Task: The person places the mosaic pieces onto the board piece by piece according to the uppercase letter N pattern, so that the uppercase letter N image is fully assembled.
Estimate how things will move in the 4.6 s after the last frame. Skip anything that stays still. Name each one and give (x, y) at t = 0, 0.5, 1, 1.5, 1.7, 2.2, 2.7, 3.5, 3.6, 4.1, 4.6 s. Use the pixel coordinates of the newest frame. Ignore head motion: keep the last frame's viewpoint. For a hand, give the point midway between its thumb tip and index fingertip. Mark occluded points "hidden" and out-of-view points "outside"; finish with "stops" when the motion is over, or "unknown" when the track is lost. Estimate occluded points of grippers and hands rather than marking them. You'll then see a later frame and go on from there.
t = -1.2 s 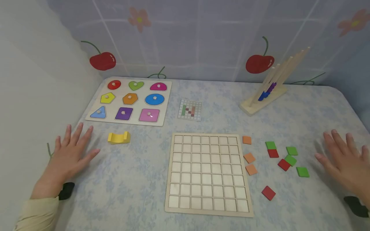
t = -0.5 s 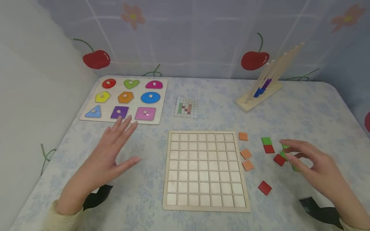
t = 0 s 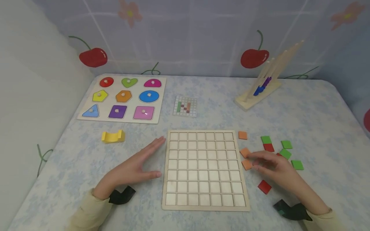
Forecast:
orange square tile: (247, 165) (247, 166) (248, 163) (222, 139) (208, 139) (207, 151) (214, 153) stops
left hand: (165, 157) (170, 166) unknown
right hand: (252, 162) (247, 167) (249, 164) (224, 142) (209, 140) (207, 152) (215, 154) (212, 154) (212, 153) (244, 141) (245, 155)

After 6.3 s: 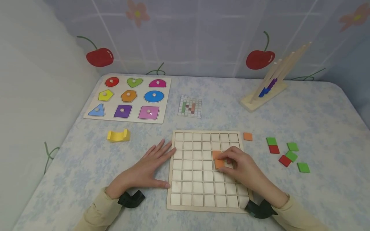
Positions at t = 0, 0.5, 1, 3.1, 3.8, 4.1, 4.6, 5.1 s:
orange square tile: (248, 137) (248, 137) (248, 137) (240, 150) (223, 174) (220, 176) stops
right hand: (219, 166) (219, 165) (261, 166) (241, 152) (223, 176) (221, 178) (221, 178) (254, 170)

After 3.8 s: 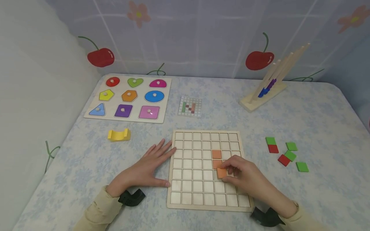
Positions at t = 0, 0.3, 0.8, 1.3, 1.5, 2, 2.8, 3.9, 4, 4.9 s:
red square tile: (270, 187) (270, 187) (270, 187) (270, 187) (270, 187) (269, 188) (248, 173) (220, 186) stops
right hand: (222, 175) (220, 177) (220, 177) (253, 170) (265, 175) (269, 187) (249, 175) (221, 188) (221, 188) (275, 142)

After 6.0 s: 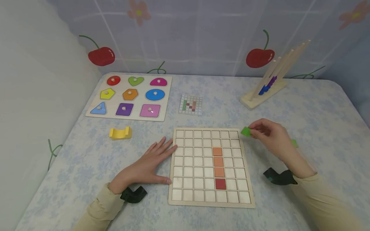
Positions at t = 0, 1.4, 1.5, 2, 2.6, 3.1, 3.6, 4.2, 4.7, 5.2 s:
green square tile: (246, 132) (189, 152) stops
green square tile: (295, 143) (295, 143) (295, 143) (295, 143) (293, 144) (275, 134) (198, 152) (189, 162) stops
right hand: (250, 130) (212, 139) (236, 134) (297, 137) (295, 144) (279, 133) (204, 149) (192, 158) (207, 148) (294, 140)

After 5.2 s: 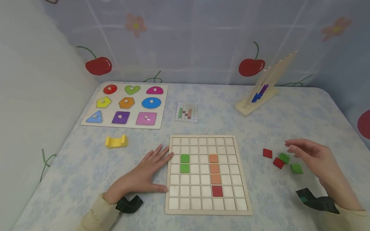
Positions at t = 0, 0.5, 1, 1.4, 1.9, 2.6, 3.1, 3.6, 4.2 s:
green square tile: (284, 158) (283, 157) (283, 158) (278, 156) (238, 147) (186, 172) (185, 179) stops
right hand: (287, 144) (285, 159) (285, 159) (281, 152) (241, 144) (191, 170) (188, 175) (231, 156) (298, 158)

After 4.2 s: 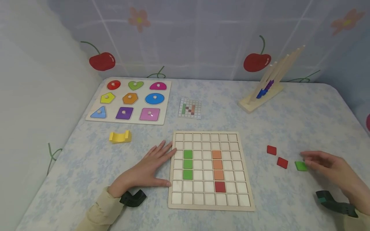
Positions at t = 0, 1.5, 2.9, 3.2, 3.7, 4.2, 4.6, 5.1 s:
green square tile: (301, 166) (269, 151) (188, 186) stops
red square tile: (272, 150) (272, 150) (272, 150) (272, 150) (272, 150) (270, 151) (269, 152) (257, 145)
right hand: (303, 156) (272, 148) (192, 181) (215, 163) (278, 145) (274, 152) (273, 152) (261, 144)

